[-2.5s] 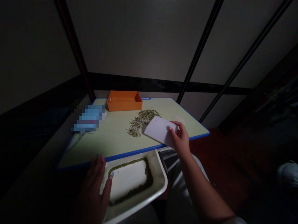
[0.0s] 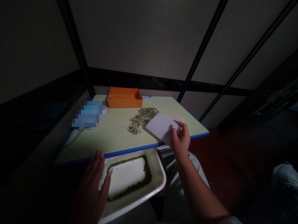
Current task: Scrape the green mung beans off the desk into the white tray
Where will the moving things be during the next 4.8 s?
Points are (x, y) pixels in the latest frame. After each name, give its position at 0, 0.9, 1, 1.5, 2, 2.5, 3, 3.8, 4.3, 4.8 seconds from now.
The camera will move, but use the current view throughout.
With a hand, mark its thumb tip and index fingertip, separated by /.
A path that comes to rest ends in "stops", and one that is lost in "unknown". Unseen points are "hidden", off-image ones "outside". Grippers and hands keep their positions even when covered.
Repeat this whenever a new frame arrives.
white plastic scraper: (163, 129) (158, 132) (157, 132) (158, 131) (157, 131) (157, 132) (157, 133) (156, 133) stops
right hand: (173, 126)/(174, 123) (168, 129)/(169, 125) (167, 129)/(167, 125) (168, 129)/(168, 125) (166, 129)/(167, 124) (167, 130)/(167, 126) (167, 130)/(167, 126) (165, 130)/(165, 127) stops

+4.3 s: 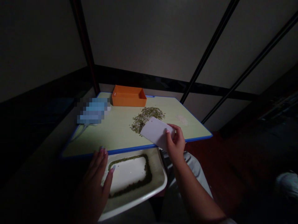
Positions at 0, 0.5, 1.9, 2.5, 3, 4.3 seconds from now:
white plastic scraper: (157, 133) (157, 132) (153, 131) (152, 131) (147, 128) (144, 133)
right hand: (167, 131)/(168, 127) (167, 130)/(168, 126) (163, 127)/(163, 124) (162, 128)/(162, 124) (156, 124)/(157, 120) (152, 126)/(150, 122)

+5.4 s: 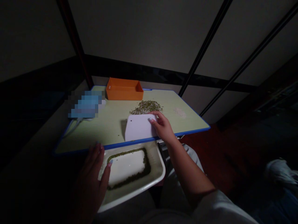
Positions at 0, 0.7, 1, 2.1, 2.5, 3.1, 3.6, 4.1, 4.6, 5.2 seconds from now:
white plastic scraper: (141, 127) (141, 127) (141, 127) (141, 124) (131, 119) (131, 127) (136, 127) (160, 118) (166, 114) (155, 125)
right hand: (149, 120)/(149, 115) (149, 120)/(149, 115) (150, 120)/(149, 115) (150, 118)/(150, 114) (139, 114)/(139, 110) (137, 118)/(137, 114) (143, 119)/(143, 115) (169, 114)/(170, 110) (177, 114)/(179, 112) (165, 130)/(160, 122)

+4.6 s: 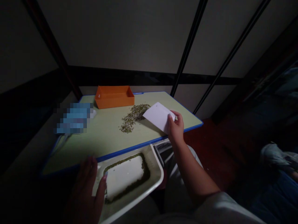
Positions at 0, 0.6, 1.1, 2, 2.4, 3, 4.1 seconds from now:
white plastic scraper: (159, 117) (147, 130) (152, 129) (154, 133) (156, 131) (154, 132) (148, 122)
right hand: (169, 115)/(170, 113) (158, 134)/(152, 127) (162, 131)/(156, 124) (161, 133)/(158, 129) (163, 132)/(160, 128) (162, 133)/(159, 129) (155, 118)/(152, 111)

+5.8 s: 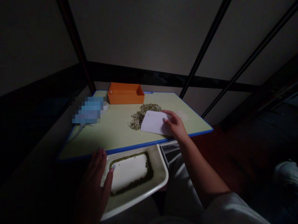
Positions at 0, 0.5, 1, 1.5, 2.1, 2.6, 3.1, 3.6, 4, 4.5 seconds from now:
white plastic scraper: (156, 123) (159, 120) (157, 121) (157, 121) (157, 121) (158, 121) (157, 122) (154, 121) (154, 123) (151, 131)
right hand: (163, 119)/(162, 112) (166, 118)/(165, 111) (164, 118)/(163, 111) (164, 118)/(163, 111) (164, 118)/(163, 112) (165, 118)/(164, 112) (165, 119)/(163, 113) (162, 119)/(160, 112) (162, 120)/(160, 114) (160, 126)/(157, 119)

